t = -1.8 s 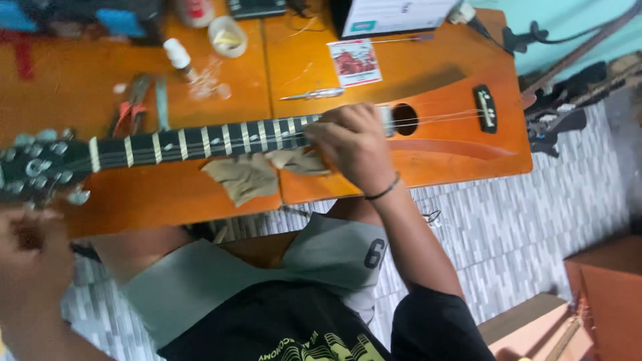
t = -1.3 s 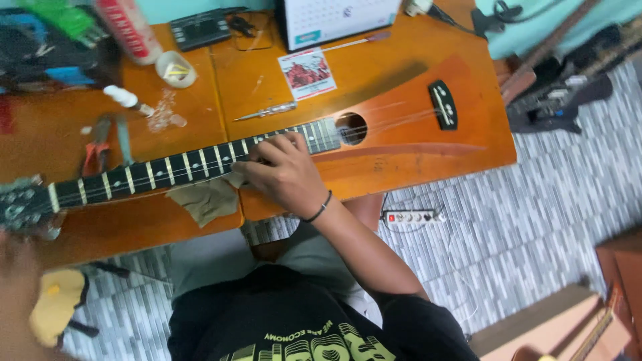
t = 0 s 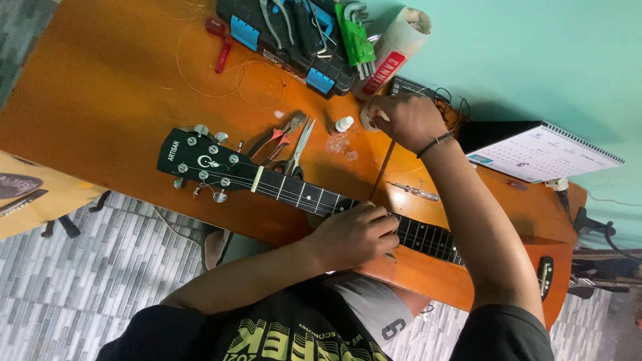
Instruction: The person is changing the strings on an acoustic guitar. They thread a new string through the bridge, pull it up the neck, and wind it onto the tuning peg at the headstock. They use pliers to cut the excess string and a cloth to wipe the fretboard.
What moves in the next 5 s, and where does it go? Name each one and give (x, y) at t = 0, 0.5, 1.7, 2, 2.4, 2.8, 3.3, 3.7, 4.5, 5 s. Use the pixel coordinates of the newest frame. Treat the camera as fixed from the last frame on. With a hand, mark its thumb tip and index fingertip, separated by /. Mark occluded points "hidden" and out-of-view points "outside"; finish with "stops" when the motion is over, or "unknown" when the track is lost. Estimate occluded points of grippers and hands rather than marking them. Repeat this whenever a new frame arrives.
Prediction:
white bridge pin: hidden hidden (392, 97) (460, 166) (559, 317) (586, 327) (578, 305) (572, 305) (558, 295) (561, 296)
thin metal guitar string: (326, 213) (324, 212) (329, 211) (352, 223) (383, 238) (421, 254) (442, 267) (439, 268) (415, 249) (415, 247)
left hand: (396, 239)/(383, 241) (395, 238)/(383, 240) (397, 240)/(386, 241) (411, 248)/(396, 245) (452, 259)/(451, 257) (527, 285)/(525, 286) (559, 300)/(551, 298) (554, 297)/(547, 300) (558, 295)/(544, 297) (558, 296)/(551, 294)
right hand: (377, 118)/(375, 109) (376, 116)/(376, 107) (398, 96)/(397, 94) (460, 170)/(472, 170) (542, 312)/(569, 305) (570, 318)/(579, 322) (571, 301)/(578, 299) (569, 300)/(575, 303) (558, 292)/(555, 296) (560, 294)/(556, 296)

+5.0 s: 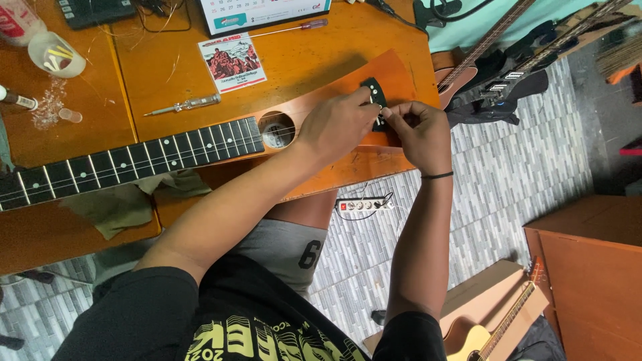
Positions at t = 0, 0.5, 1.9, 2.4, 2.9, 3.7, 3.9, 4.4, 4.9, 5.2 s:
thin metal guitar string: (171, 166) (172, 165) (45, 217) outside outside outside outside (32, 204) (58, 197) (63, 194)
left hand: (372, 113)/(368, 116) (373, 117)/(371, 119) (26, 211)/(8, 213) outside outside outside outside outside outside outside
right hand: (386, 110)/(386, 114) (385, 114)/(389, 116) (30, 212)/(40, 202) outside outside outside outside outside outside outside

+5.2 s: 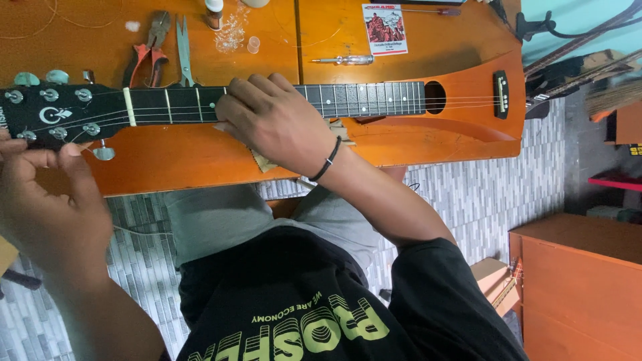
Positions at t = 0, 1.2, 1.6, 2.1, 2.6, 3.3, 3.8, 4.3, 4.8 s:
thin metal guitar string: (276, 113) (248, 129) (247, 131) (250, 129) (260, 127) (257, 127) (258, 127) (255, 128) (262, 126)
left hand: (67, 148)/(59, 161) (57, 154)/(53, 178) (58, 152)/(56, 178) (57, 153)/(54, 180) (65, 153)/(61, 175) (61, 153)/(60, 178) (64, 156)/(64, 176) (55, 158)/(48, 178) (61, 156)/(50, 177)
right hand: (218, 121)/(228, 114) (107, 141)/(105, 161) (123, 145)/(117, 160) (122, 143)/(107, 165) (120, 151)/(98, 179) (106, 149)/(112, 167) (104, 151)/(112, 163) (89, 152)/(106, 166) (105, 156)/(112, 167)

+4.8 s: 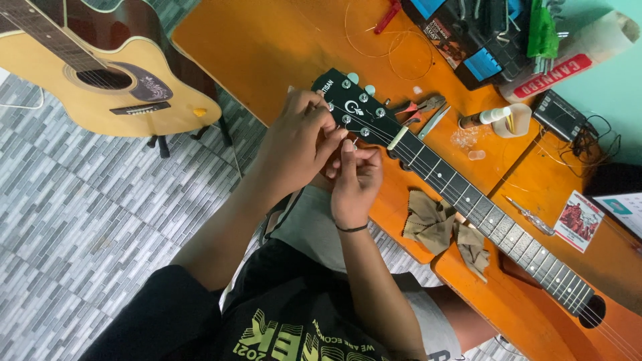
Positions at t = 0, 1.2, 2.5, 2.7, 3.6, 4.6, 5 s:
right hand: (350, 147)/(345, 154) (354, 144)/(348, 150) (356, 152)/(338, 143) (355, 151)/(343, 153) stops

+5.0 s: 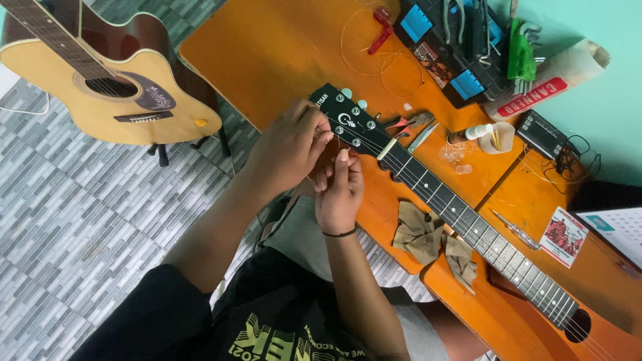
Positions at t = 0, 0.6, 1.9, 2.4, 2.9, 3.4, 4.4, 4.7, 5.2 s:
left hand: (328, 134)/(321, 133) (329, 128)/(321, 127) (340, 132)/(333, 128) (354, 122)/(340, 119) (355, 144)/(354, 130) (356, 163)/(361, 152) (357, 148)/(364, 144) (362, 151)/(362, 148) (374, 156)/(365, 155)
right hand: (345, 154)/(337, 164) (343, 157)/(346, 163) (349, 159)/(335, 150) (340, 155)/(340, 162) (326, 178)/(323, 172) (328, 197)/(330, 183) (323, 198)/(327, 188) (324, 197)/(327, 183) (325, 200)/(327, 181)

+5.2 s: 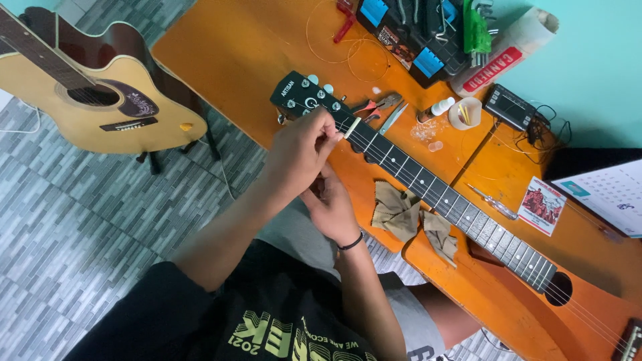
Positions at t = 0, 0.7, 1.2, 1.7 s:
left hand: (339, 136)/(329, 135) (342, 158)/(324, 161) (464, 193)/(456, 175) (453, 184)/(421, 185)
right hand: (299, 184)/(301, 166) (313, 194)/(315, 186) (523, 229)/(522, 232) (498, 233)/(496, 235)

